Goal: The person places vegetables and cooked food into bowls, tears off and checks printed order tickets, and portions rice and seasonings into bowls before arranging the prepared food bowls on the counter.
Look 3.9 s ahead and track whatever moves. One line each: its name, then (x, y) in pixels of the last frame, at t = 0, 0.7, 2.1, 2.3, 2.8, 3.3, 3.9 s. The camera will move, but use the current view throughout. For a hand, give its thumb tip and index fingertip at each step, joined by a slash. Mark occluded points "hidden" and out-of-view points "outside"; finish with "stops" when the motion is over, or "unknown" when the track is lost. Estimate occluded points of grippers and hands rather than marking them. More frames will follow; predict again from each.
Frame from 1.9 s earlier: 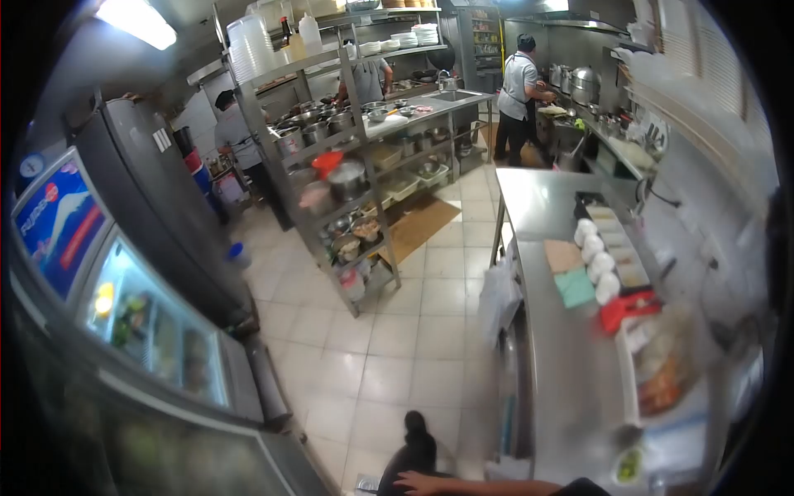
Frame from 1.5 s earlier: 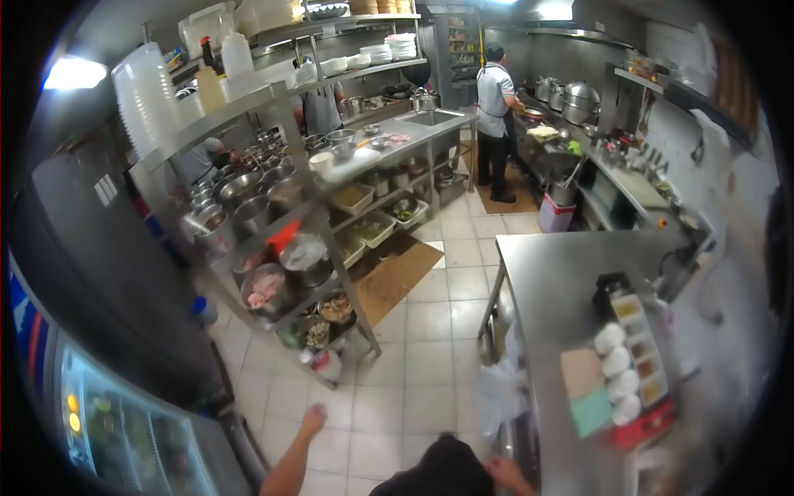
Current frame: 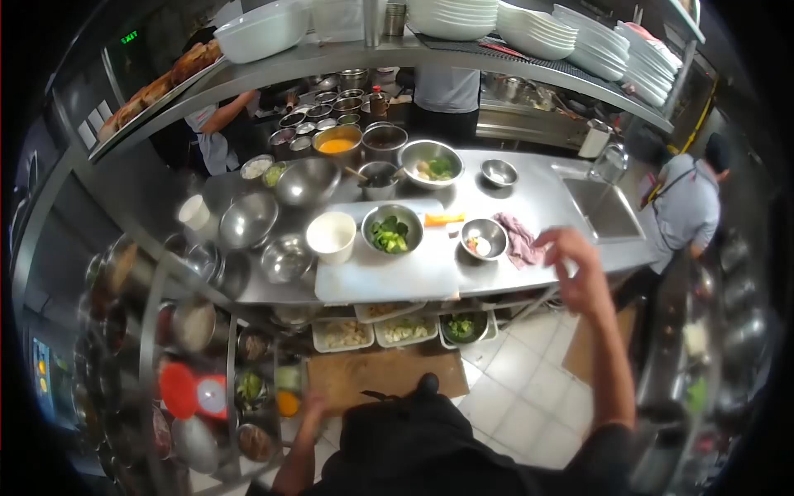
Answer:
white paper bowl: (331, 236) (331, 236) (331, 236) (331, 236) (331, 236) (334, 240) (435, 199)
metal tongs: hidden hidden hidden hidden (382, 171) (410, 152) (458, 154)
left hand: (321, 395)/(323, 389) (342, 327)/(343, 323) (322, 259)/(320, 260) (319, 254)/(318, 255) (320, 252)/(317, 254) (311, 247)/(311, 249) (409, 198)/(410, 200)
right hand: (558, 259)/(550, 259) (409, 150)/(403, 146) (383, 164)/(387, 156) (383, 170)/(389, 167) (394, 166)/(396, 167) (406, 165)/(403, 167) (469, 154)/(471, 154)

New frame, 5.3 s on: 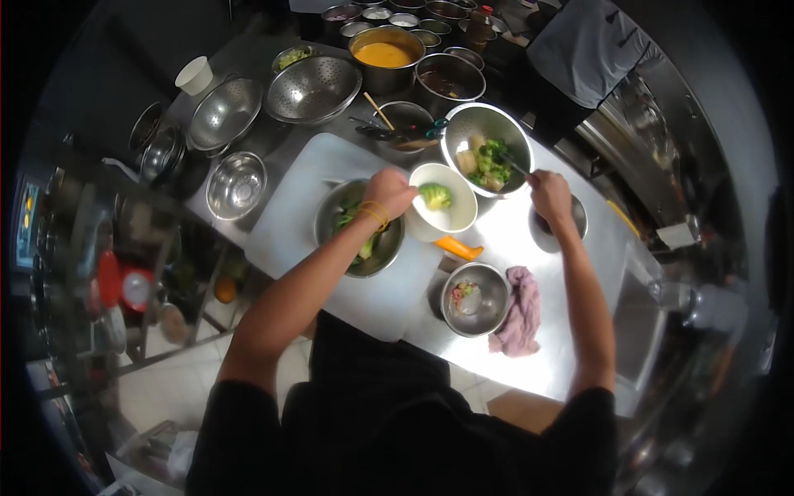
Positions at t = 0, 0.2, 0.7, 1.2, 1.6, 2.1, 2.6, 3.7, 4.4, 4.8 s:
metal tongs: (517, 169) (521, 195) (513, 168) (508, 191) (524, 167) (507, 188) (518, 177) (492, 179) (494, 170) (528, 163)
right hand: (531, 176)/(534, 179) (533, 203)/(535, 204) (524, 159)/(531, 161) (537, 195)/(533, 193) (539, 172)/(544, 174) (530, 192)/(531, 191) (536, 178)/(540, 180) (513, 184)/(514, 185) (507, 178)/(513, 179) (543, 176)/(539, 183)

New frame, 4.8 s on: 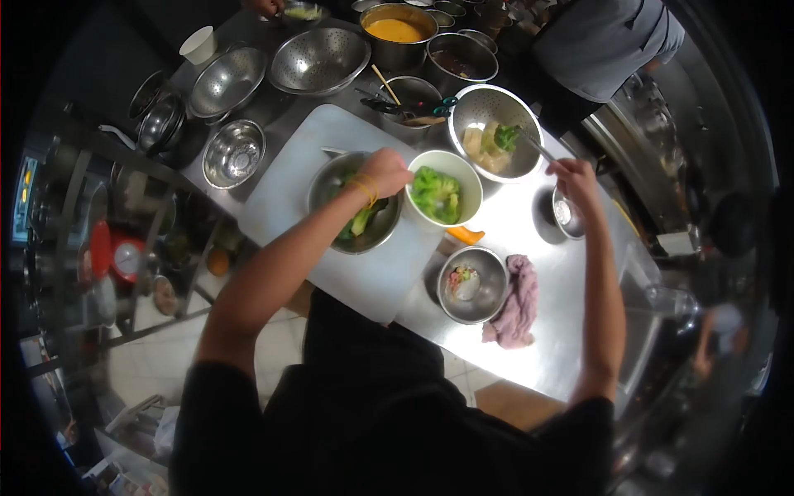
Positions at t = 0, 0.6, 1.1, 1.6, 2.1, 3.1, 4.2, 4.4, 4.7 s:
white paper bowl: (444, 188) (444, 195) (452, 196) (447, 200) (443, 210) (442, 209) (389, 243) stops
metal tongs: (538, 149) (511, 152) (515, 149) (518, 146) (522, 143) (513, 196) (414, 251) (501, 186) (490, 188)
left hand: (409, 172)/(401, 179) (412, 187)/(404, 189) (404, 194)/(400, 189) (404, 200)/(397, 192) (406, 197)/(400, 198) (405, 199)/(396, 199) (315, 269)/(321, 267) (289, 315)/(294, 310) (266, 425)/(261, 404)
right hand: (553, 164)/(548, 170) (524, 149)/(530, 148) (551, 138)/(550, 138) (551, 162)/(547, 164) (545, 142)/(547, 142) (534, 199)/(537, 197) (437, 259)/(443, 248) (516, 193)/(520, 190) (503, 137)/(503, 132)

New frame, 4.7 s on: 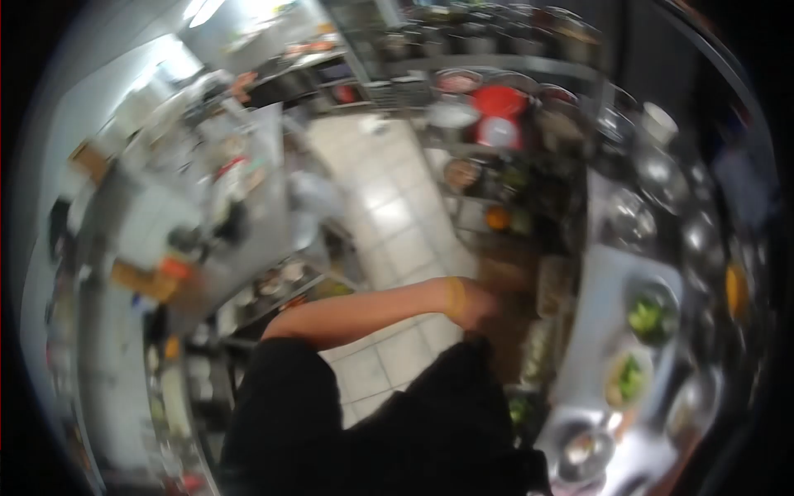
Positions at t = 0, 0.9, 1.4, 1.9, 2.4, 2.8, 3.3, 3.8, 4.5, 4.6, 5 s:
metal tongs: (675, 425) (674, 405) (685, 430) (695, 433) (670, 411) (622, 440) (615, 428) (639, 447) (692, 420) (688, 417) (684, 410)
pale fish piece: hidden hidden hidden (686, 411) (620, 422) (620, 422) (621, 421) (636, 426) hidden hidden hidden
left hand: (471, 329)/(486, 318) (445, 495)/(479, 444) (441, 355)/(479, 341) (379, 372)/(390, 357) (427, 357)/(438, 343) (464, 361)/(479, 345) (465, 363)/(478, 349) (458, 358)/(470, 345) (476, 367)/(489, 353) (476, 367)/(488, 353) (486, 369)/(500, 355)
right hand: (692, 417)/(694, 415) (677, 419)/(681, 415) (689, 438)/(690, 438) (698, 446)/(699, 444) (669, 427)/(674, 423) (619, 454)/(620, 458) (618, 440)/(619, 440) (644, 461)/(643, 463) (695, 428)/(697, 434) (692, 422)/(695, 431) (687, 416)/(689, 421)

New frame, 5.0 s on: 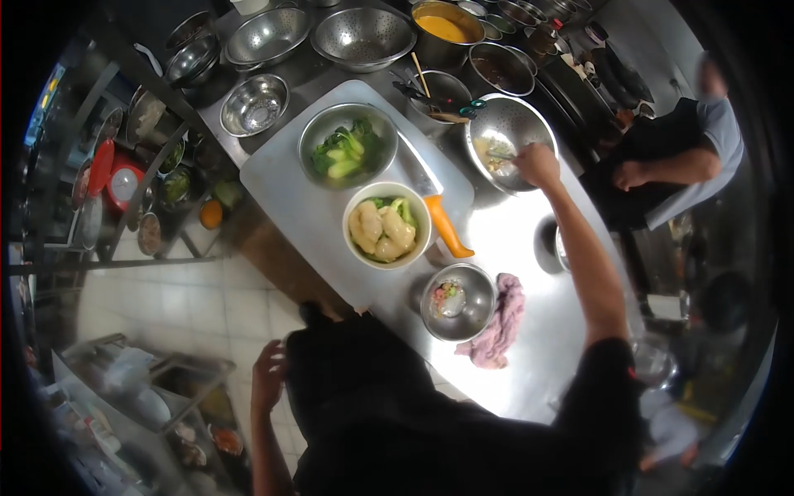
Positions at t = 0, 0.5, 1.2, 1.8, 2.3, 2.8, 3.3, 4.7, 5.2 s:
metal tongs: (505, 157) (460, 199) (520, 161) (506, 175) (459, 229) (513, 169) (494, 173) hidden hidden
left hand: (284, 360)/(279, 338) (349, 247)/(349, 240) (346, 236)/(343, 231) (345, 234)/(345, 232) (349, 235)/(350, 231) (348, 236)/(346, 234) (349, 234)/(347, 233) (357, 234)/(356, 234) (347, 242)/(346, 245)
right hand: (516, 158)/(525, 158) (484, 202)/(489, 197) (542, 163)/(544, 165) (526, 185)/(528, 180) (479, 240)/(481, 226) (520, 172)/(530, 166) (514, 184)/(512, 180) (539, 172)/(541, 171) (490, 199)/(501, 187)

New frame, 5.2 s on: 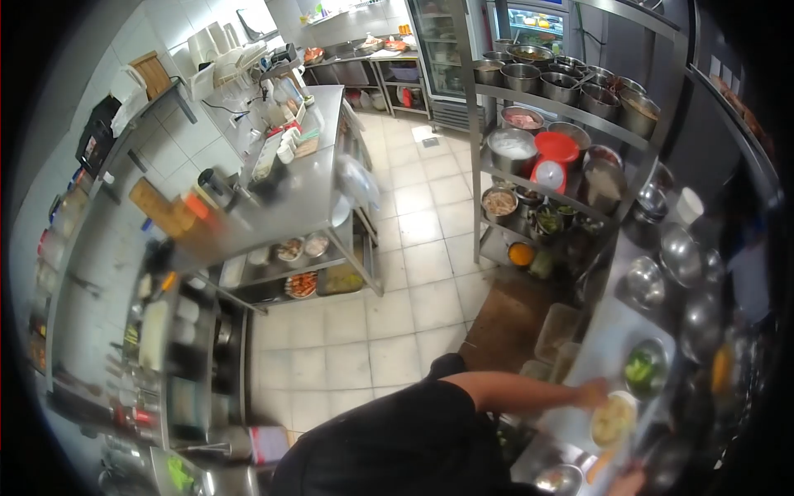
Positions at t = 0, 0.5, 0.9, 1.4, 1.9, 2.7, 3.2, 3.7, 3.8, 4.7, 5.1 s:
white paper bowl: (612, 419) (609, 424) (607, 421) (577, 347) (457, 247) (449, 211) (474, 191) (352, 167) (331, 167) (308, 152) (308, 152)
metal tongs: hidden hidden hidden hidden (668, 275) (703, 349) hidden hidden hidden hidden hidden
left hand: (600, 401)/(595, 401) (598, 409)/(594, 407) (596, 406)/(592, 406) (549, 347)/(553, 340) (443, 254)/(442, 255) (444, 222)/(443, 220) (454, 194)/(455, 197) (344, 173)/(344, 174) (326, 173)/(326, 174) (347, 97)/(349, 98) (326, 85)/(327, 85)
right hand: (628, 473)/(636, 475) (610, 468)/(611, 475) (604, 463)/(612, 463) (601, 392)/(613, 395) (666, 284)/(672, 287) (711, 348)/(711, 357) (635, 219)/(641, 221) (439, 194)/(444, 197) (431, 185)/(436, 189) (373, 82)/(373, 83) (344, 64)/(343, 65)

